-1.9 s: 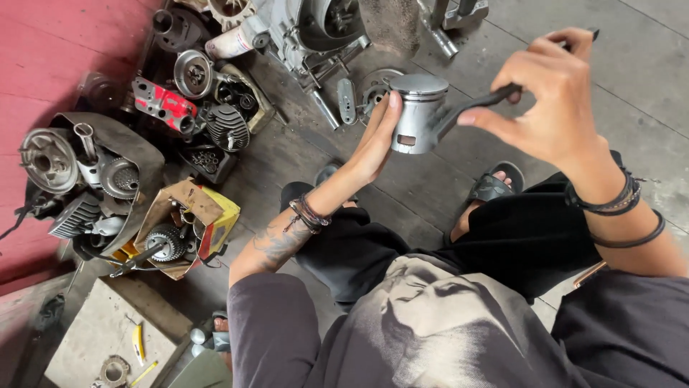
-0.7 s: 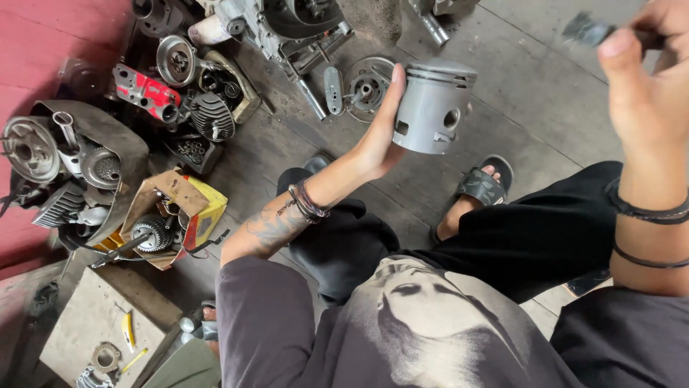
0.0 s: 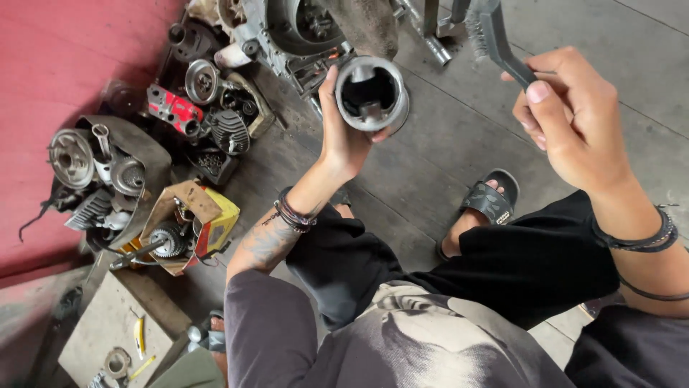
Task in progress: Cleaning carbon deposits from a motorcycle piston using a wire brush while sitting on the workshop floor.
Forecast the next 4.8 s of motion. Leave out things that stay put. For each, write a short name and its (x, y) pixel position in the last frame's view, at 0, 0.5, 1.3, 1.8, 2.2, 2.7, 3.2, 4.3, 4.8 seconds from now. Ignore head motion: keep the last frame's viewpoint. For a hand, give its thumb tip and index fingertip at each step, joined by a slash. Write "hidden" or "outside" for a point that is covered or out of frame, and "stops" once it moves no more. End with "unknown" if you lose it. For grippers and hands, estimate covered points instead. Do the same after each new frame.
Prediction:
silver motorcycle piston: (371, 95) (437, 90) (408, 100) (420, 111) (426, 117) (439, 135) (443, 125) (434, 121) (430, 116)
black-handled wire brush: (521, 73) (522, 104) (465, 153) (481, 160) (546, 95) (561, 108) (568, 105) (518, 130) (506, 138)
left hand: (333, 72)/(382, 75) (390, 88)/(449, 83) (381, 113)/(400, 76) (378, 104)/(419, 89) (399, 122)/(422, 90) (435, 161)/(443, 88) (453, 178)/(428, 75) (441, 164)/(413, 69) (438, 156)/(418, 66)
right hand: (530, 87)/(515, 77) (534, 118)/(532, 87) (488, 143)/(468, 136) (499, 144)/(485, 140) (529, 104)/(528, 103) (516, 115)/(562, 114) (512, 119)/(570, 120) (473, 135)/(532, 129) (462, 134)/(523, 135)

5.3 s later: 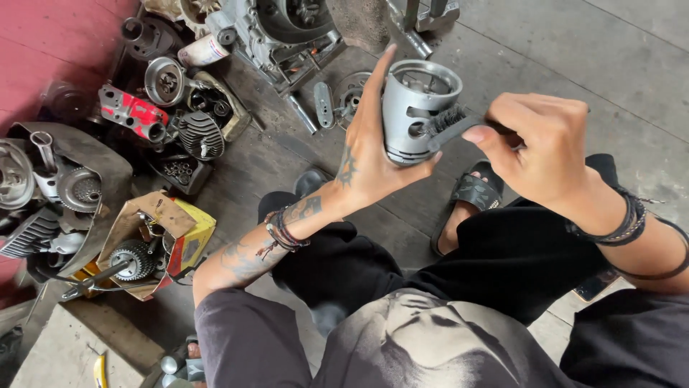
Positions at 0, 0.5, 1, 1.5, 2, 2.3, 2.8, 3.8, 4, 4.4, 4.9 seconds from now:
silver motorcycle piston: (419, 111) (410, 93) (407, 92) (411, 94) (414, 93) (415, 95) (414, 92) (415, 98) (414, 99) (416, 106) (414, 120)
black-handled wire brush: (490, 121) (499, 92) (516, 66) (523, 66) (524, 71) (522, 77) (516, 77) (508, 91) (508, 86) (505, 107) (512, 96)
left hand: (437, 155)/(395, 57) (446, 139)/(417, 59) (441, 136)/(393, 48) (440, 141)/(398, 54) (443, 137)/(398, 51) (443, 140)/(399, 51) (445, 142)/(399, 52) (442, 144)/(409, 60) (443, 145)/(410, 62) (443, 151)/(411, 65) (432, 162)/(429, 80)
right hand: (468, 118)/(506, 128) (462, 103)/(491, 108) (458, 96)/(498, 88) (463, 97)/(502, 88) (461, 105)/(502, 91) (459, 102)/(503, 97) (473, 97)/(508, 106) (467, 104)/(504, 117) (468, 97)/(511, 111) (472, 105)/(514, 116) (484, 94)/(531, 108)

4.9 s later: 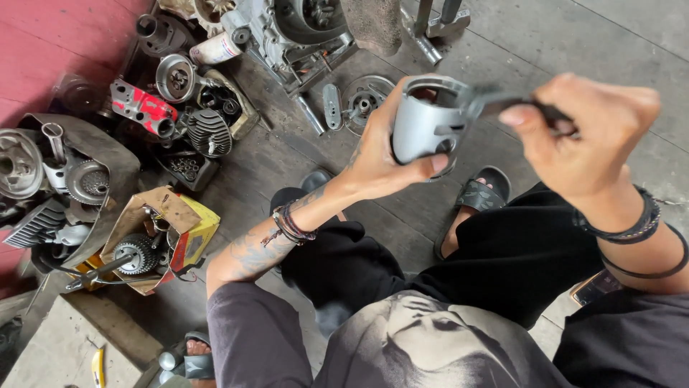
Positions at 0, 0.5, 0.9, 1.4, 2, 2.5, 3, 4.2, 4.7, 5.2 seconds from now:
silver motorcycle piston: (430, 124) (428, 134) (421, 134) (416, 124) (415, 112) (465, 75) (483, 51) (438, 106) (455, 89) hidden
black-handled wire brush: (527, 105) (525, 132) (517, 135) (495, 152) (487, 136) (554, 104) outside (521, 88) (546, 107) hidden
left hand: (445, 167)/(446, 86) (435, 173)/(439, 70) (390, 110)/(435, 66) (379, 92)/(427, 57) (389, 89)/(414, 50) (437, 51)/outside (452, 92)/outside (420, 126)/(429, 104) (475, 126)/(429, 70) unknown
right hand: (500, 102)/(545, 117) (486, 139)/(532, 146) (485, 135)/(534, 146) (468, 141)/(513, 149) (456, 124)/(498, 135) (505, 98)/(552, 121) (666, 55)/outside (505, 97)/(507, 106) (514, 132)/(520, 83) (548, 131)/(538, 139)

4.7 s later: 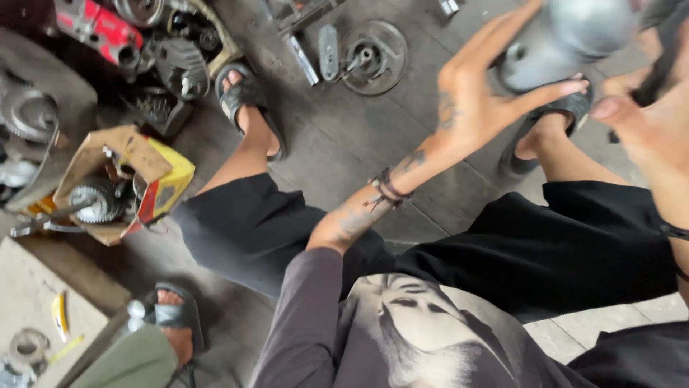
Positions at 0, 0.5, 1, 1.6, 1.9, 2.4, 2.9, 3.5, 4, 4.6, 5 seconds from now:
silver motorcycle piston: (565, 38) hidden hidden (587, 8) (616, 8) (613, 4) outside (519, 21) (519, 32) (514, 26) (518, 25)
black-handled wire brush: (657, 75) hidden hidden (670, 19) outside outside outside (550, 92) (610, 36) (621, 23) (597, 35)
right hand: (603, 102)/(629, 38) (605, 99)/(585, 106) unknown

